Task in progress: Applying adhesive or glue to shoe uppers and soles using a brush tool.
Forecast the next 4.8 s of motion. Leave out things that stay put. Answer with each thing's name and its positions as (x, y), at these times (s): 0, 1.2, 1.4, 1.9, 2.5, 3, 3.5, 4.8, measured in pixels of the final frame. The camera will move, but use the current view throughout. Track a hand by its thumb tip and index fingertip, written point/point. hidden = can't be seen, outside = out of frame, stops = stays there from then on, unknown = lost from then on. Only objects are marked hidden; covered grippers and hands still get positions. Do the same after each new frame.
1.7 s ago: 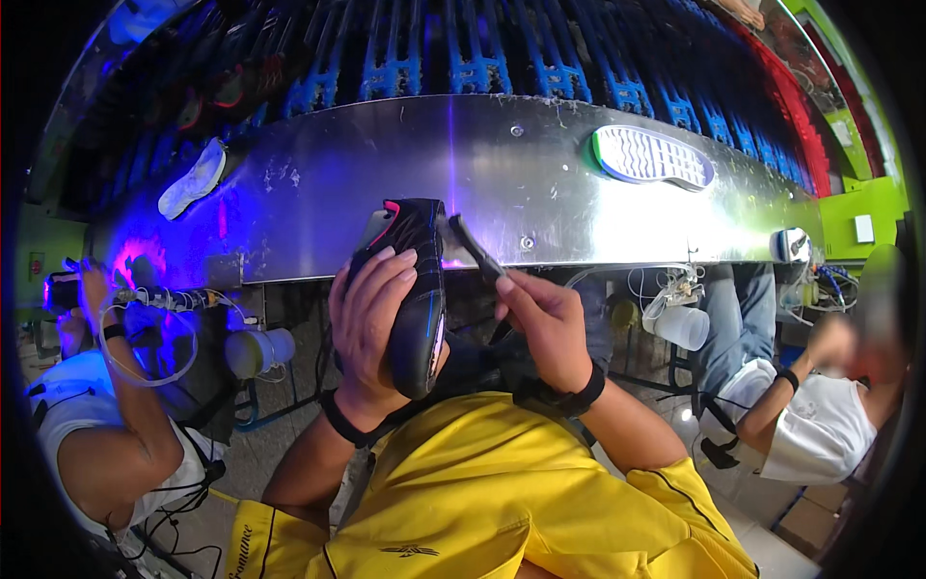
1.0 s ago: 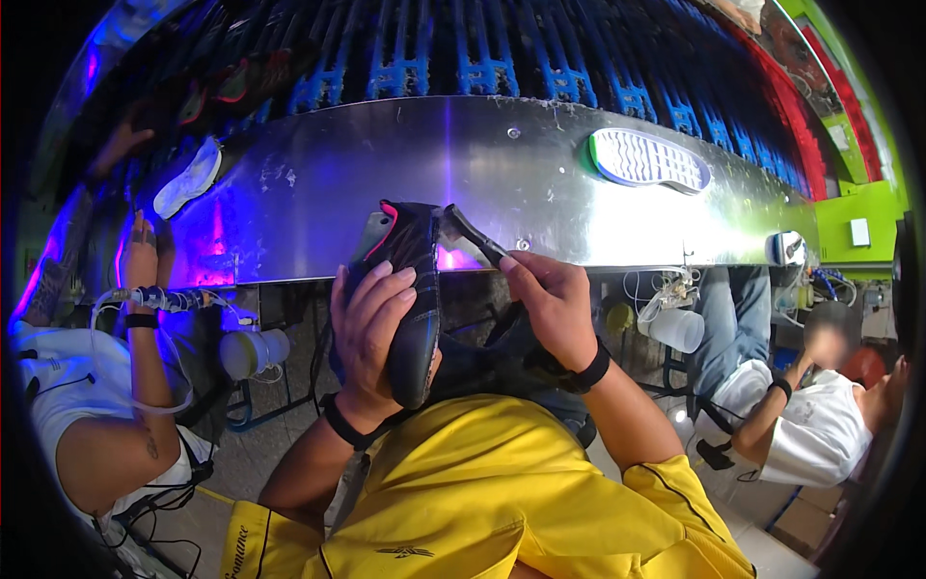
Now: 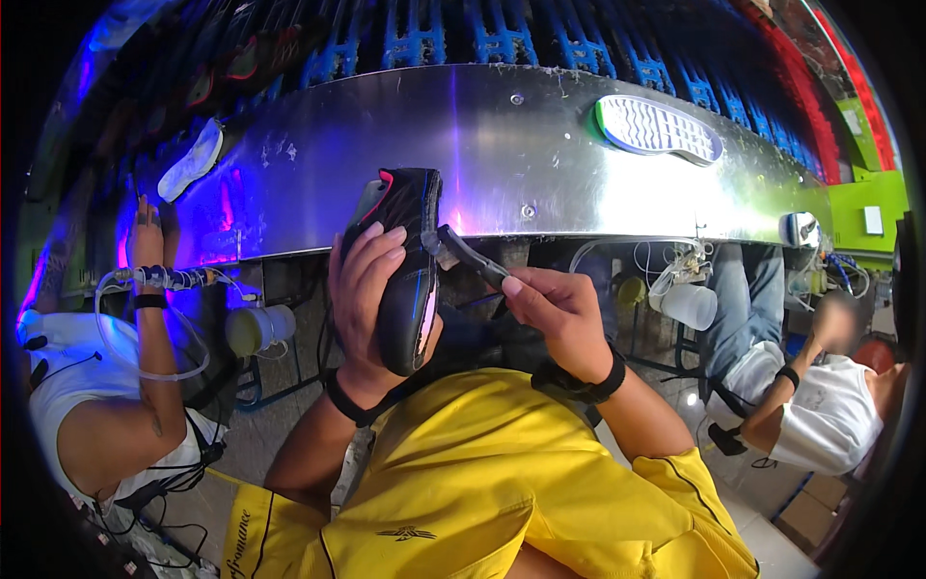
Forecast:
black shoe upper with pink trim: (407, 268) (442, 245) (460, 229) (434, 158) (404, 96) (389, 95) (441, 241) (419, 226)
black-handled glue brush: (475, 259) (530, 294) (550, 274) (535, 178) (497, 155) (516, 175) (516, 141) (526, 256)
left hand: (418, 298)/(401, 249) (458, 267)/(438, 183) (454, 244)/(440, 156) (421, 207)/(412, 105) (418, 162)/(413, 79) (396, 159)/(355, 44) (438, 310)/(410, 153) (397, 247)/(382, 151)
right hand: (506, 286)/(495, 285) (556, 332)/(545, 311) (578, 316)/(575, 290) (576, 216)/(573, 185) (525, 187)/(521, 167) (544, 210)/(539, 202) (558, 185)/(538, 180) (573, 282)/(572, 255)

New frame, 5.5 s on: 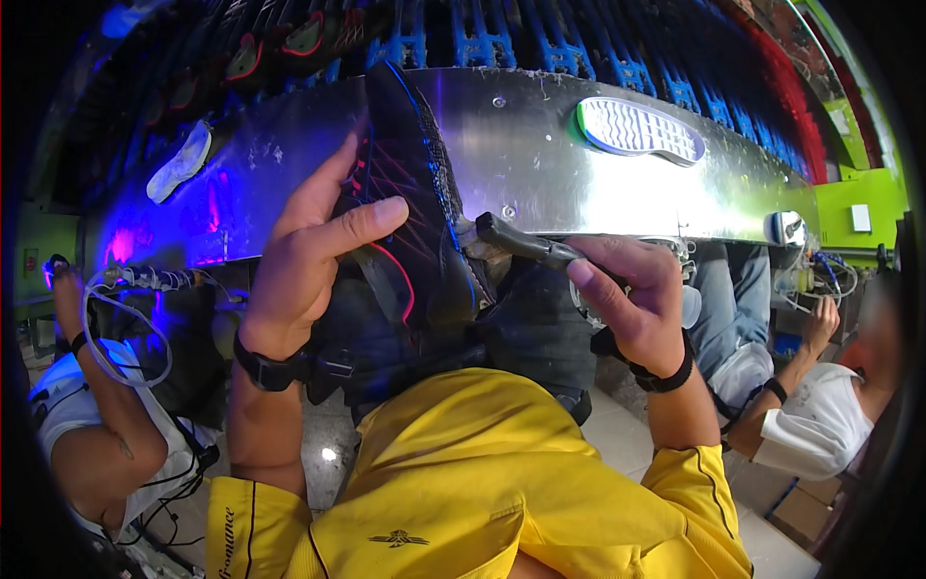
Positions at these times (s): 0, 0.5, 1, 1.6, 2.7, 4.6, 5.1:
black shoe upper with pink trim: (417, 203) (413, 199) (414, 200) (446, 212) (451, 216) (381, 176) (340, 120)
black-handled glue brush: (524, 243) (548, 224) (553, 224) (570, 195) (550, 169) (621, 144) (632, 154)
left hand: (394, 201)/(386, 127) (387, 170)/(389, 126) (372, 153)/(393, 130) (377, 160)/(407, 169) (426, 223)/(493, 251) (294, 165)/(390, 149) (286, 123)/(423, 123)
right hand: (571, 269)/(566, 247) (590, 261)/(586, 244) (600, 257)/(599, 236) (641, 231)/(641, 193) (667, 199)/(669, 157) (698, 185)/(702, 164) (700, 189)/(717, 161)

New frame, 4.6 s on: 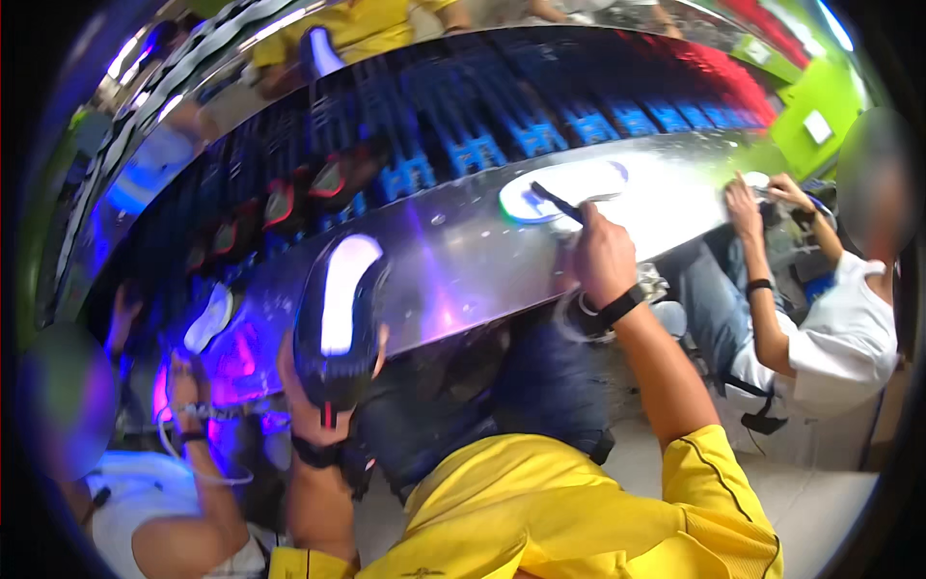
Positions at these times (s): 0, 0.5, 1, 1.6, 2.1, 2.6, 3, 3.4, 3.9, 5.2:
black shoe upper with pink trim: (342, 321) (286, 314) (304, 323) (288, 327) (386, 187) (485, 97) (492, 96) (493, 104) stops
left hand: (292, 329)/(339, 308) (279, 317)/(337, 301) (280, 331)/(341, 310) (281, 318)/(343, 307) (367, 172)/(380, 159) (487, 117)/(481, 93) (480, 119)/(473, 89) (406, 208)/(405, 175) (383, 261)/(379, 228) unknown
right hand: (583, 230)/(578, 211) (551, 247)/(554, 219) (365, 347)/(362, 329) (630, 189)/(609, 165) (581, 295)/(580, 284) (627, 198)/(624, 191) (633, 144)/(630, 140) (613, 150)/(603, 150) (602, 172)/(597, 161) (594, 166)/(591, 153)

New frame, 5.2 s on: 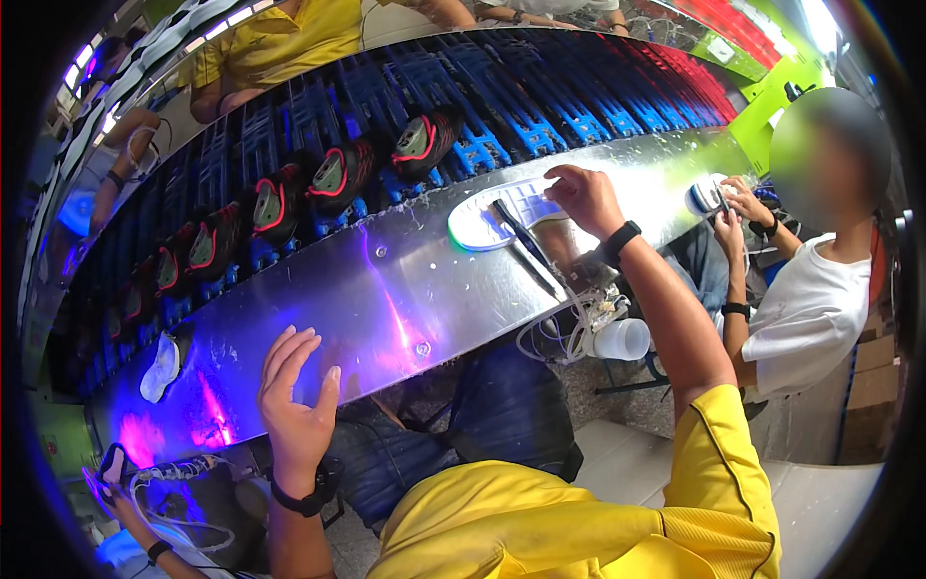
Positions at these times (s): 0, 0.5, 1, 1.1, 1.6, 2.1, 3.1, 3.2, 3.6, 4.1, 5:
black-handled glue brush: (528, 240) (528, 240) (528, 240) (528, 240) (528, 240) (528, 240) (528, 240) (528, 240) (528, 240) (521, 257) (563, 234)
black shoe upper with pink trim: (275, 206) (275, 206) (275, 206) (275, 206) (275, 206) (275, 206) (275, 206) (275, 206) (275, 206) (313, 199) (313, 377)
right hand: (549, 194)/(546, 178) (554, 191)/(554, 183) (549, 195)/(549, 187) (548, 195)/(548, 185) (546, 194)/(545, 187) (592, 148)/(579, 144) (604, 127)/(572, 155) (602, 130)/(585, 146) (620, 181)/(622, 186) (527, 295)/(537, 269) (556, 305)/(528, 304)

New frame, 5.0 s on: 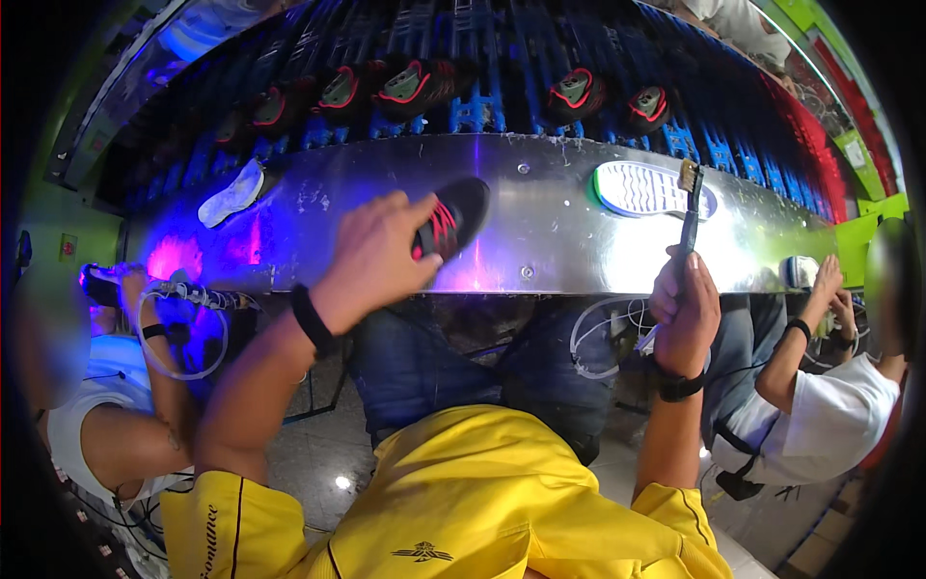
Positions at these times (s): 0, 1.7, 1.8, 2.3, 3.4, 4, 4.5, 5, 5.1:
black-handled glue brush: (690, 220) (480, 250) (469, 253) (470, 249) (460, 308) (468, 329) (483, 337) (520, 276) (515, 263)
black shoe upper with pink trim: (446, 224) (392, 296) (396, 300) (395, 301) (405, 304) (405, 307) (421, 292) (452, 248) (444, 236)
left hand: (429, 258)/(429, 200) (411, 315)/(387, 280) (415, 318)/(389, 287) (411, 323)/(391, 293) (416, 316)/(393, 290) (424, 322)/(397, 284) (435, 302)/(414, 249) (429, 272)/(434, 203) (424, 267)/(427, 195)
right hand: (693, 257)/(669, 248) (496, 277)/(493, 276) (482, 274)/(482, 270) (482, 267)/(485, 266) (480, 327)/(474, 323) (486, 351)/(480, 341) (504, 361)/(496, 345) (548, 307)/(546, 280) (543, 291)/(539, 262)

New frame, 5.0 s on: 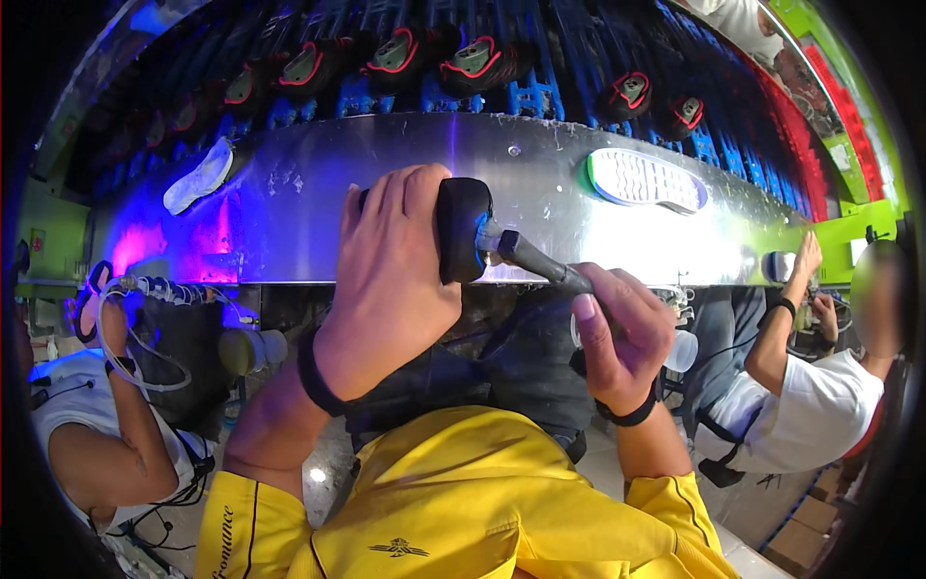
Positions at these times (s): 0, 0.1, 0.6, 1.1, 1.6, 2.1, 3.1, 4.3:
black-handled glue brush: (538, 262) (534, 247) (478, 183) (471, 216) (475, 211) (480, 248) (519, 254) (540, 206)
black shoe upper with pink trim: (460, 229) (451, 214) (404, 149) (388, 141) (399, 242) (400, 266) (402, 245) (412, 245)
left hand: (432, 256)/(447, 173) (427, 249)/(438, 164) (397, 209)/(396, 144) (387, 206)/(365, 125) (387, 270)/(358, 176) (384, 299)/(360, 200) (355, 203)/(376, 209) (387, 258)/(439, 279)
right hand: (578, 299)/(575, 268) (575, 280)/(571, 247) (509, 213)/(504, 188) (499, 244)/(501, 225) (509, 248)/(506, 230) (520, 282)/(520, 261) (575, 281)/(574, 249) (592, 222)/(588, 184)

